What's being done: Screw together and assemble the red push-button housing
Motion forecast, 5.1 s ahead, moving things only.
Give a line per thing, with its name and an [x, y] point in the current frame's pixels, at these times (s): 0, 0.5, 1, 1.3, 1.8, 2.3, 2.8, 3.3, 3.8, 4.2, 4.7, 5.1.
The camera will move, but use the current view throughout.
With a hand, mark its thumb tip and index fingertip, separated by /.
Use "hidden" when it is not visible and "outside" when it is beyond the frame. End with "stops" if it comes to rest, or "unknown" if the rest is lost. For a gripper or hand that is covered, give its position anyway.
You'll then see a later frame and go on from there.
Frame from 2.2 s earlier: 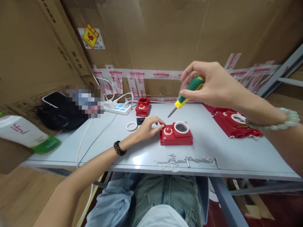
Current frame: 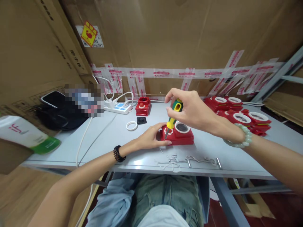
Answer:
green and yellow screwdriver: [174, 115] [177, 116] [178, 116] [178, 116] [165, 130] [166, 122] [172, 121] [166, 120] [167, 119] [164, 121] [166, 119] [168, 119]
right hand: [171, 109]/[168, 105] [175, 108]/[175, 105] [175, 108]/[175, 105] [176, 108]/[176, 105] [148, 112]/[160, 114] [157, 113]/[152, 104] [159, 111]/[174, 109] [163, 118]/[169, 117] [164, 117]/[171, 115] [160, 122]/[158, 119] [163, 120]/[161, 116] [164, 118]/[156, 115]

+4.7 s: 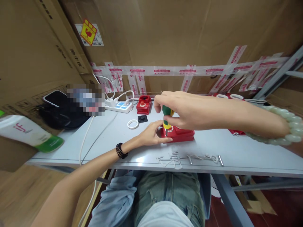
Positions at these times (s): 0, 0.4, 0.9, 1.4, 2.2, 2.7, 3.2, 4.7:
green and yellow screwdriver: [167, 117] [170, 117] [170, 115] [170, 114] [172, 116] [172, 115] [171, 114] [195, 98]
left hand: [173, 140]/[169, 129] [174, 140]/[170, 128] [174, 140]/[169, 129] [174, 140]/[170, 128] [174, 140]/[171, 127] [173, 140]/[170, 127] [174, 140]/[170, 129] [171, 154]/[168, 153]
right hand: [164, 117]/[162, 113] [165, 115]/[158, 112] [166, 113]/[155, 108] [169, 116]/[160, 108] [166, 120]/[159, 104] [167, 115]/[161, 101] [170, 118]/[161, 104] [187, 102]/[188, 88]

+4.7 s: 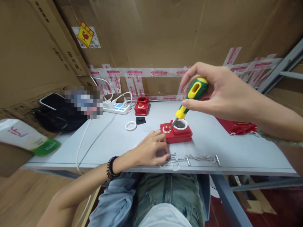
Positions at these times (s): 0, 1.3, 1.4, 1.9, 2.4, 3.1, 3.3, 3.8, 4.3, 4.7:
green and yellow screwdriver: [189, 100] [192, 120] [193, 119] [213, 112] [212, 113] [210, 114] [209, 114] [206, 115] [194, 116] [202, 116]
red housing cover: [176, 131] [177, 130] [176, 129] [188, 102] [187, 102] [185, 105] [184, 106] [181, 109] [176, 120] [185, 114]
white plastic ring: [180, 125] [180, 124] [179, 122] [195, 98] [194, 98] [192, 100] [191, 101] [188, 104] [176, 115] [175, 113]
black square plate: hidden hidden hidden [182, 127] [163, 114] [134, 120] [139, 116] [133, 118] stops
black square plate: [141, 120] [141, 120] [141, 120] [141, 120] [141, 120] [141, 120] [141, 120] [133, 120] stops
left hand: [169, 156]/[166, 154] [177, 143]/[176, 119] [176, 142]/[174, 116] [183, 134]/[184, 123] [165, 117]/[167, 113] [139, 125]/[142, 116] [143, 119]/[143, 113] [135, 120]/[136, 116] [178, 126]/[182, 105] [179, 121]/[180, 103]
right hand: [182, 103]/[183, 90] [185, 136]/[176, 121] [185, 133]/[178, 119] [194, 107]/[194, 100] [192, 108]/[193, 101] [190, 110]/[192, 102] [189, 111]/[191, 102] [186, 113]/[188, 105] [179, 127]/[181, 106] [182, 126]/[184, 99]

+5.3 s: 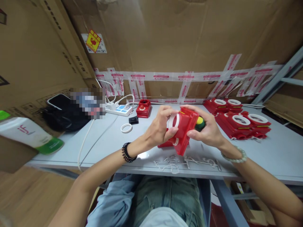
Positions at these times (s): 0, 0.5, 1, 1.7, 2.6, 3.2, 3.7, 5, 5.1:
green and yellow screwdriver: [200, 124] [201, 128] [200, 127] [195, 128] [192, 136] [199, 127] [189, 135] [195, 127] [195, 126]
red housing cover: [185, 129] [182, 127] [182, 126] [177, 119] [177, 125] [182, 124] [173, 125] [178, 122] [178, 122]
white plastic ring: [173, 124] [169, 125] [171, 124] [165, 121] [170, 117] [171, 123] [164, 123] [169, 121] [169, 121]
left hand: [178, 131]/[180, 113] [172, 132]/[175, 117] [174, 136]/[175, 115] [169, 110]/[171, 124] [168, 116]/[174, 120] [173, 132]/[176, 114] [166, 117]/[171, 115] [170, 135]/[175, 111] [167, 132]/[174, 111]
right hand: [183, 133]/[181, 108] [176, 143]/[184, 107] [177, 143]/[184, 108] [181, 129]/[170, 129] [180, 133]/[175, 125] [177, 141]/[186, 108] [178, 132]/[172, 124] [178, 129]/[182, 114] [177, 131]/[182, 113]

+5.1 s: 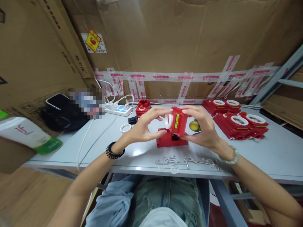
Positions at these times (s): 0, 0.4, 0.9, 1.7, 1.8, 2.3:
green and yellow screwdriver: [195, 126] [191, 130] [197, 124] [198, 121] [198, 119] [201, 114]
red housing cover: [178, 122] [174, 121] [181, 116] [177, 121] [178, 119] [173, 133]
white plastic ring: [169, 121] [165, 120] [138, 118] [123, 132] stops
left hand: [167, 132]/[174, 111] [166, 125]/[167, 115] [140, 122]/[138, 119] [167, 135]/[170, 108] [172, 134]/[175, 109] [172, 143]/[173, 124]
right hand: [177, 131]/[182, 113] [178, 127]/[177, 118] [179, 128]/[190, 107] [178, 132]/[189, 106] [181, 129]/[187, 107] [185, 117]/[188, 108]

